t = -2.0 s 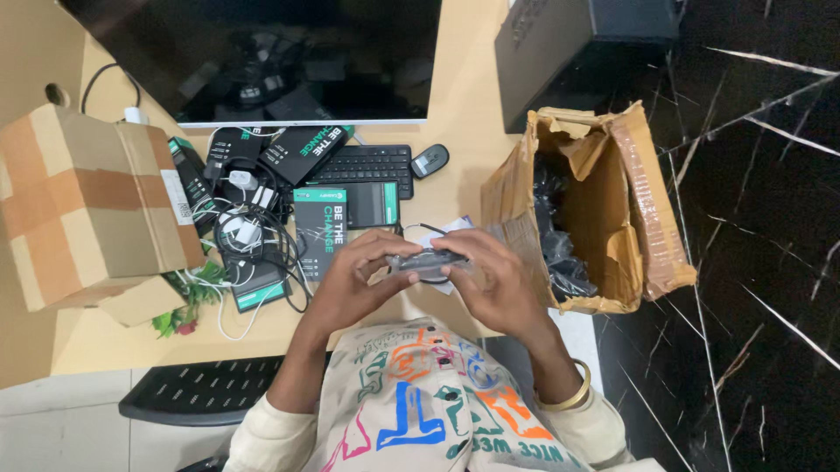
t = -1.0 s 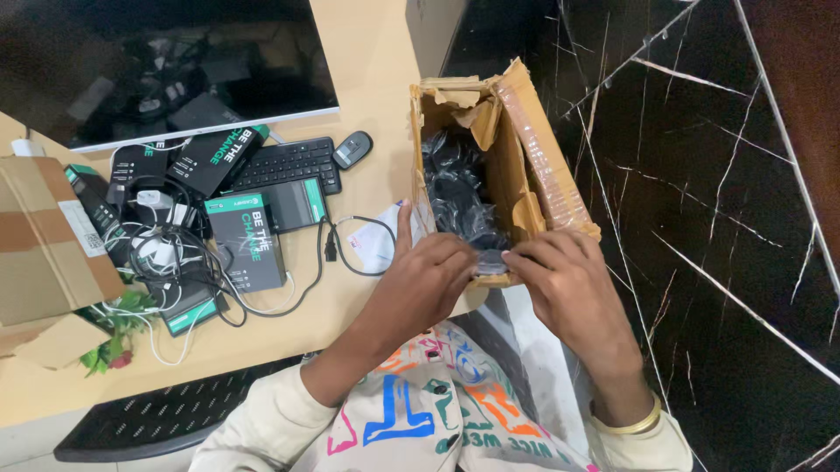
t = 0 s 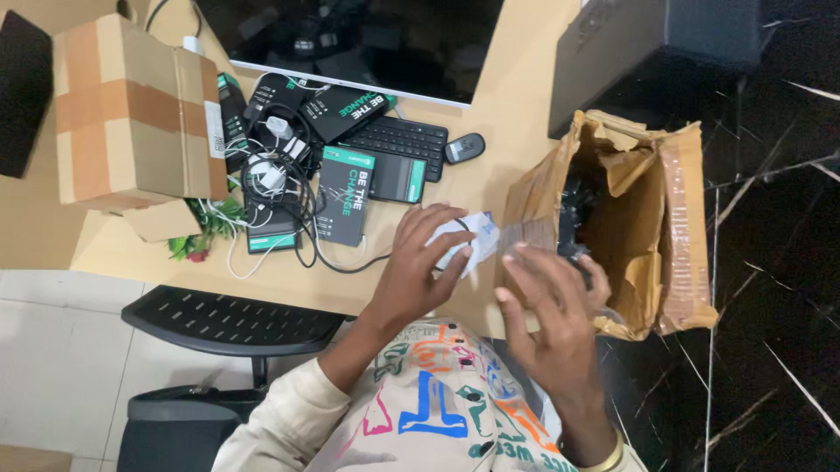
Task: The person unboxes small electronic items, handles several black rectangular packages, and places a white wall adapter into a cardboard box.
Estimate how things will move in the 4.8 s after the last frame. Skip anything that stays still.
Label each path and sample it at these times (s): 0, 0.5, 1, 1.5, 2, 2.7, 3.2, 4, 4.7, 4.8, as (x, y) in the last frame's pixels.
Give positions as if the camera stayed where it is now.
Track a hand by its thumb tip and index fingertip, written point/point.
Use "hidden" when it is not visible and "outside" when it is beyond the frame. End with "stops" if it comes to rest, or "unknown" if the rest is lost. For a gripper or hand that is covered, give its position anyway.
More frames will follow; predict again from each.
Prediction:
small dark item in clear plastic bag: (567, 289) (546, 282) stops
worn taped brown cardboard box: (610, 226) (610, 226) (610, 226) (610, 226) (610, 226) (591, 219) (568, 220) (606, 223) (599, 219) (610, 208)
black power cable: (367, 264) (367, 264) (415, 229) (432, 228) (417, 224) stops
left hand: (472, 260)/(474, 244) (328, 252)/(325, 246) (369, 260)/(362, 241) (404, 257)/(394, 234) (564, 308)/(550, 227) (522, 310)/(511, 289) (503, 311)/(497, 283) (514, 315)/(516, 286) (551, 320)/(556, 256) (564, 303)/(561, 217)
right hand: (506, 290)/(512, 256) (414, 268)/(414, 256) (419, 271)/(420, 243) (452, 276)/(457, 249) (692, 365)/(711, 360) (693, 319)/(653, 259) (648, 307)/(613, 263) (697, 299)/(714, 290) (679, 279)/(734, 261) (650, 288)/(686, 262)

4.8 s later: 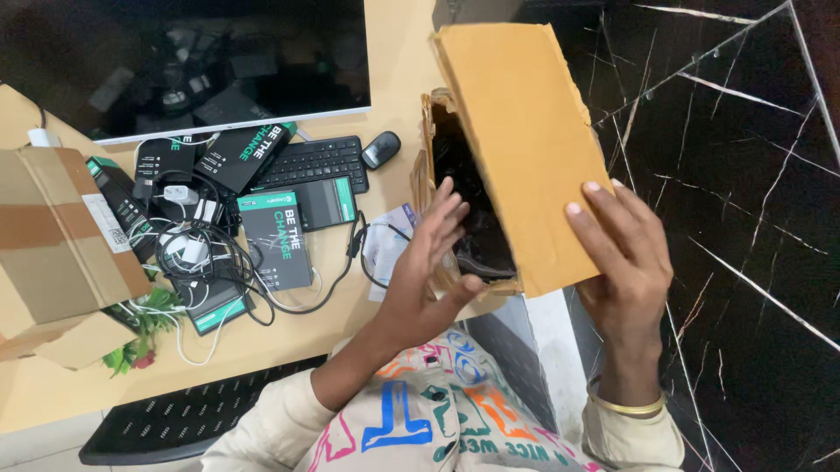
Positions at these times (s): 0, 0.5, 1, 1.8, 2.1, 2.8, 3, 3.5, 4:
worn taped brown cardboard box: (512, 170) (507, 175) (506, 172) (484, 181) (484, 179) (457, 186) (459, 189) (485, 183) (556, 141)
left hand: (487, 287)/(458, 204) (487, 242)/(461, 182) (480, 236)/(472, 184) (492, 281)/(460, 203) (475, 242)/(472, 197) (467, 234)/(435, 185) (475, 224)/(432, 189) (497, 202)/(481, 177) (573, 162)/(552, 133)
right hand: (563, 239)/(579, 207) (565, 255)/(606, 210) (562, 260)/(589, 211) (490, 285)/(472, 229) (480, 309)/(499, 226) (522, 243)/(542, 202) (526, 244)/(537, 206) (558, 239)/(541, 230) (651, 190)/(634, 180)

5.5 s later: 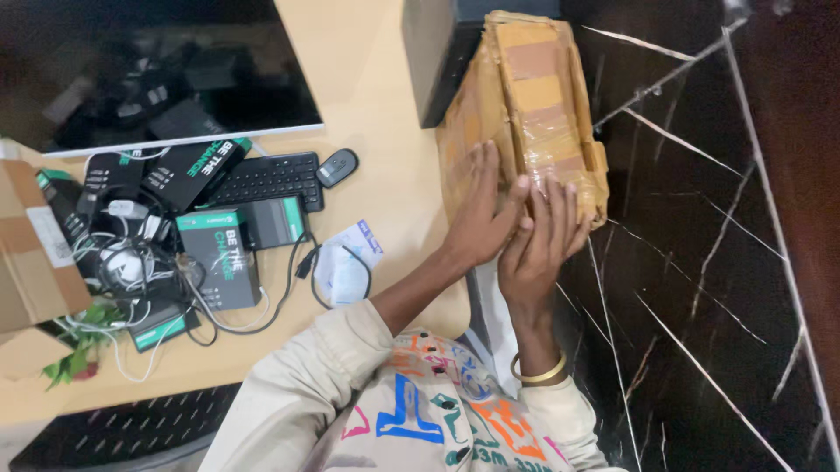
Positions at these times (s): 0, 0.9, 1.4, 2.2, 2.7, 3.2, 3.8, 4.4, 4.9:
black and green 'Be The Change' box: (269, 223) (269, 223) (269, 223) (275, 217) (228, 239) (250, 241) (311, 263) (394, 213) (418, 182)
left hand: (522, 184)/(482, 142) (323, 318)/(316, 295) (307, 313)/(305, 298) (256, 306)/(245, 287) (231, 265)/(243, 256) (260, 254)/(258, 245) (300, 271)/(307, 257) (395, 252)/(376, 221) (406, 227)/(395, 199)
right hand: (526, 219)/(535, 187) (327, 317)/(322, 284) (326, 307)/(313, 281) (286, 219)/(304, 200) (261, 259)/(260, 232) (269, 296)/(261, 260) (318, 237)/(336, 205) (413, 238)/(424, 221) (419, 232)/(432, 208)

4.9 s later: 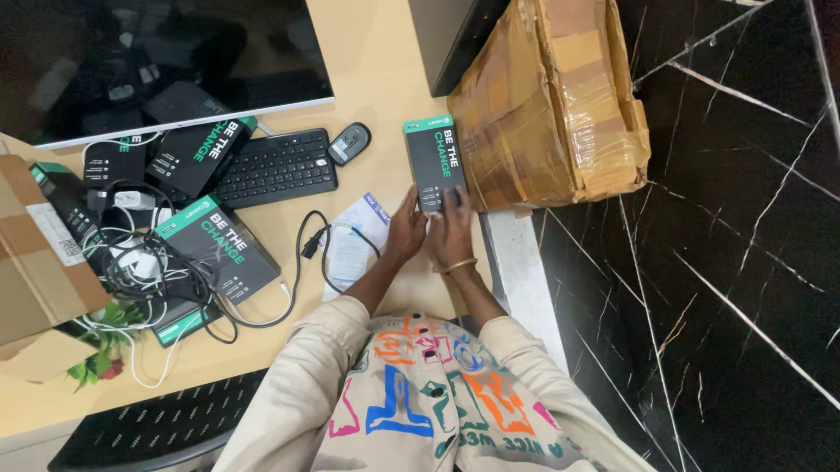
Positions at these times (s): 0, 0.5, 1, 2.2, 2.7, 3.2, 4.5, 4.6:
black and green 'Be The Change' box: (436, 164) (431, 146) (422, 152) (419, 145) stops
scuffed black and green 'Be The Change' box: (219, 250) (219, 250) (219, 250) (216, 254) (290, 267) (295, 233) (327, 286) (326, 288)
left hand: (424, 211)/(411, 183) (413, 197)/(406, 164) (338, 226)/(339, 211) (262, 289)/(196, 260) (271, 321)/(281, 253) (283, 266)/(294, 237) (225, 199)/(248, 164) (260, 199)/(309, 202)
right hand: (438, 215)/(450, 190) (422, 210)/(426, 179) (413, 216)/(422, 184) (340, 244)/(341, 214) (295, 257)/(313, 193) (264, 329)/(236, 303) (324, 225)/(311, 204) (328, 232)/(317, 208)

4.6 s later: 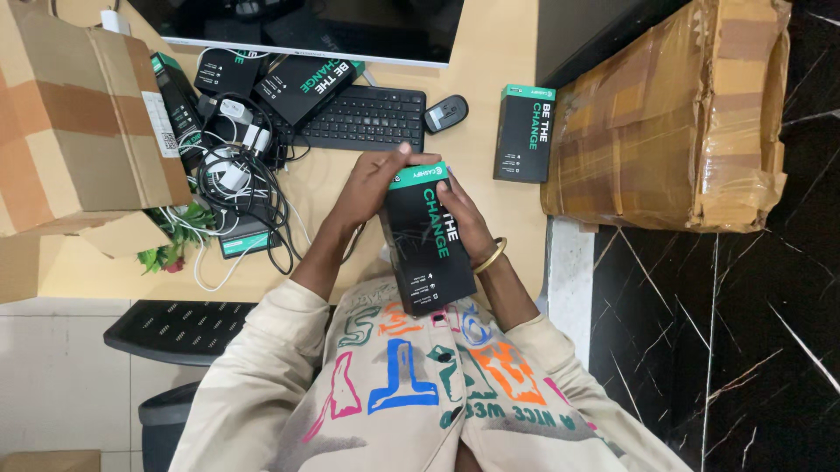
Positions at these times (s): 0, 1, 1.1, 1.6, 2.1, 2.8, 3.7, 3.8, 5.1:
scuffed black and green 'Be The Change' box: (428, 237) (513, 161) (526, 145) (543, 121) (535, 127) stops
black and green 'Be The Change' box: (308, 85) (308, 85) (308, 85) (308, 85) (308, 85) (308, 85) (373, 127) (369, 134) (474, 168)
black power cable: (286, 262) (286, 262) (286, 262) (286, 262) (286, 262) (364, 195) (381, 190) (381, 191) (397, 202)
left hand: (395, 134)/(432, 151) (505, 187)/(492, 153) (519, 165)/(508, 136) (534, 139)/(515, 107) (504, 172)/(499, 179) (314, 126)/(286, 101) (379, 179)/(331, 127) (380, 179)/(327, 135) (471, 227)/(439, 171)
right hand: (441, 185)/(430, 160) (522, 189)/(536, 166) (536, 173)/(541, 159) (534, 173)/(563, 171) (501, 191)/(519, 183) (413, 217)/(419, 204) (426, 213)/(428, 206) (426, 212)/(428, 205) (487, 195)/(504, 165)

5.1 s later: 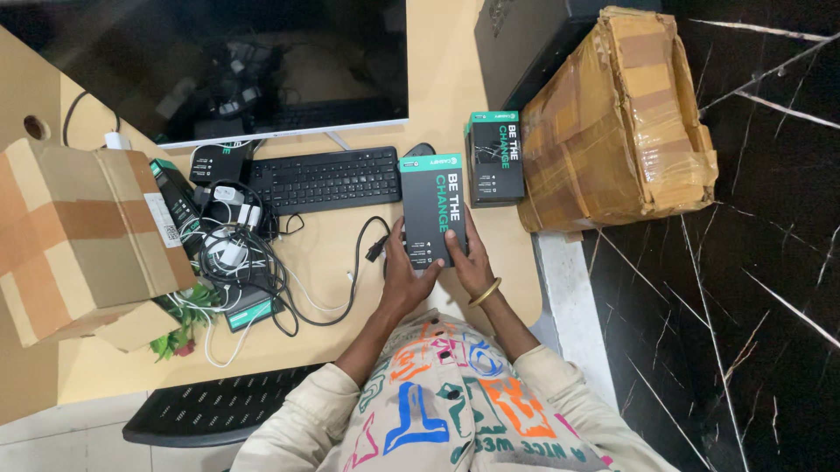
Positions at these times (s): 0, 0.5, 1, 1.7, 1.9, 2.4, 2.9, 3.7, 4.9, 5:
black and green 'Be The Change' box: (434, 210) (440, 221) (468, 189) (506, 158) (504, 158) (496, 152) stops
black and green product box: (245, 299) (245, 299) (245, 299) (245, 299) (245, 299) (245, 299) (239, 301) (258, 275) (310, 257) (312, 259)
black power cable: (377, 249) (377, 249) (377, 249) (377, 249) (377, 249) (377, 249) (377, 249) (376, 242) (383, 226) (383, 226)
tangle of cables and white adapters: (227, 249) (227, 249) (227, 249) (227, 249) (227, 249) (227, 249) (227, 249) (227, 244) (260, 243) (258, 247)
left hand: (440, 264)/(400, 218) (443, 219)/(399, 194) (452, 171)/(427, 153) (493, 178)/(474, 158) (492, 177)/(472, 159) (425, 225)/(409, 199) (260, 301)/(232, 292) (276, 280)/(212, 283) (298, 273)/(296, 264) (300, 272)/(304, 264)
right hand: (448, 232)/(460, 203) (465, 232)/(466, 203) (488, 227)/(488, 210) (514, 210)/(523, 195) (511, 207)/(522, 192) (466, 235)/(481, 218) (392, 251)/(393, 235) (378, 259)/(376, 246) (344, 276)/(339, 273) (332, 286)/(328, 279)

